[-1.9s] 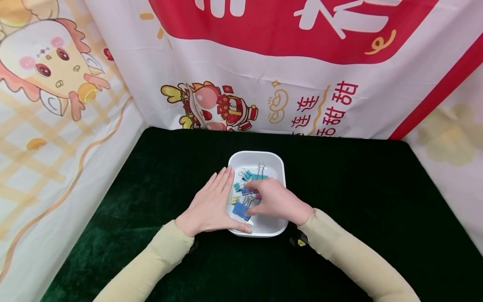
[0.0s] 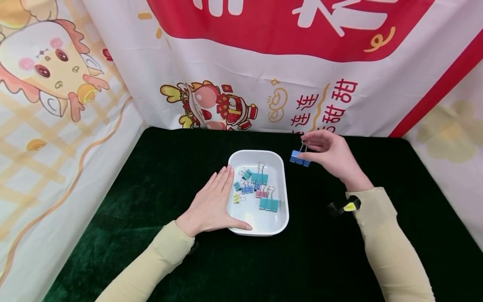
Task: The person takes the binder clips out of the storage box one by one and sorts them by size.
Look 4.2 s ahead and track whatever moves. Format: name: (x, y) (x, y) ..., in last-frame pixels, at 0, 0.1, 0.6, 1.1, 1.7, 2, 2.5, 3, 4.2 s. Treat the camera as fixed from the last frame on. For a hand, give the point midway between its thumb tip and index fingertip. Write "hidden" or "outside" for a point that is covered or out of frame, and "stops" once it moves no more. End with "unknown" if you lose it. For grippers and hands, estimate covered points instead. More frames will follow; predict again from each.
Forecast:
large teal binder clip: (269, 204) (269, 204) (269, 204) (269, 204) (269, 204) (269, 204) (269, 204) (269, 204) (270, 193)
right hand: (296, 146) (302, 144) (304, 150) (301, 149) (298, 136) (283, 147) (266, 180) (266, 194) (269, 190)

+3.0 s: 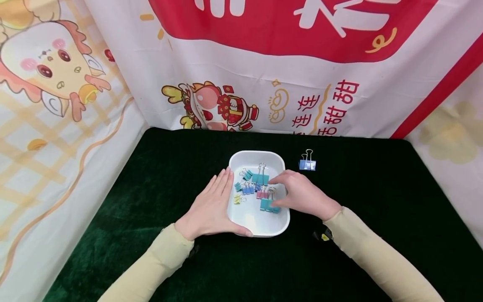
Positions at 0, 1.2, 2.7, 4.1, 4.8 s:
large teal binder clip: (269, 205) (271, 194) (337, 158) (337, 165) (338, 166)
right hand: (266, 195) (270, 191) (335, 144) (335, 152) (326, 126)

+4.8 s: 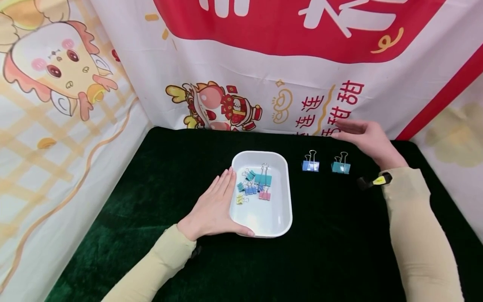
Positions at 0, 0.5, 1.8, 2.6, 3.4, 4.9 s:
large teal binder clip: (263, 180) (263, 180) (263, 180) (262, 183) (265, 179) (316, 159)
right hand: (330, 127) (308, 131) (259, 168) (257, 175) (263, 171) (312, 143)

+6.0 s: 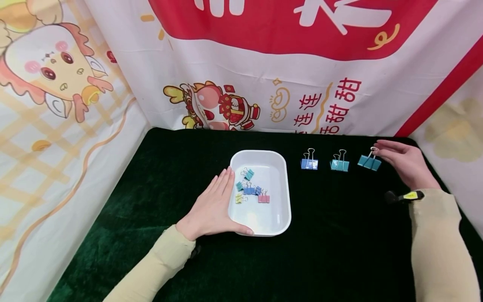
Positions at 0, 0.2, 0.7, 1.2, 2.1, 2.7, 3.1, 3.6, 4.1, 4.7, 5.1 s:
right hand: (371, 146) (373, 150) (370, 151) (377, 129) (310, 137) (272, 168) (261, 181) (256, 188) (256, 194) (257, 199) (260, 202)

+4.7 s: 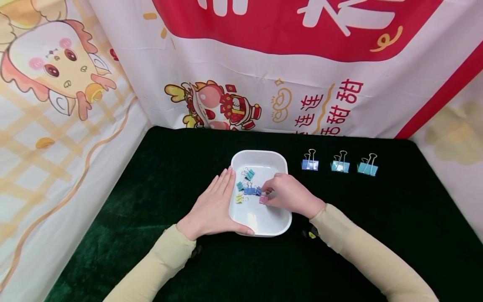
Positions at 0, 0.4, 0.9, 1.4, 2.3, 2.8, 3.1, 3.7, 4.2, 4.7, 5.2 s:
medium pink binder clip: (264, 199) (266, 198) (266, 198) (266, 195) (298, 167) (320, 161) (325, 162) (316, 181) (313, 185) stops
right hand: (257, 199) (260, 202) (260, 202) (258, 200) (293, 168) (314, 161) (319, 161) (311, 179) (309, 183) (308, 166) (292, 166)

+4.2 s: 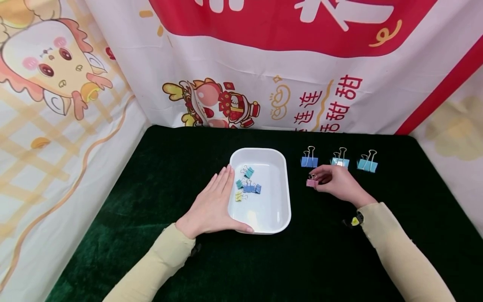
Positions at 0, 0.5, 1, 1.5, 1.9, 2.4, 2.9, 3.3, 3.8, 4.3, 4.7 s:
medium blue binder clip: (249, 189) (249, 189) (249, 189) (249, 189) (249, 189) (249, 189) (249, 190) (250, 193) (249, 187) (262, 175) (293, 168)
right hand: (308, 181) (307, 164) (290, 163) (263, 174) (249, 181) (245, 184) (245, 190) (245, 193) (244, 188) (260, 177) (289, 170)

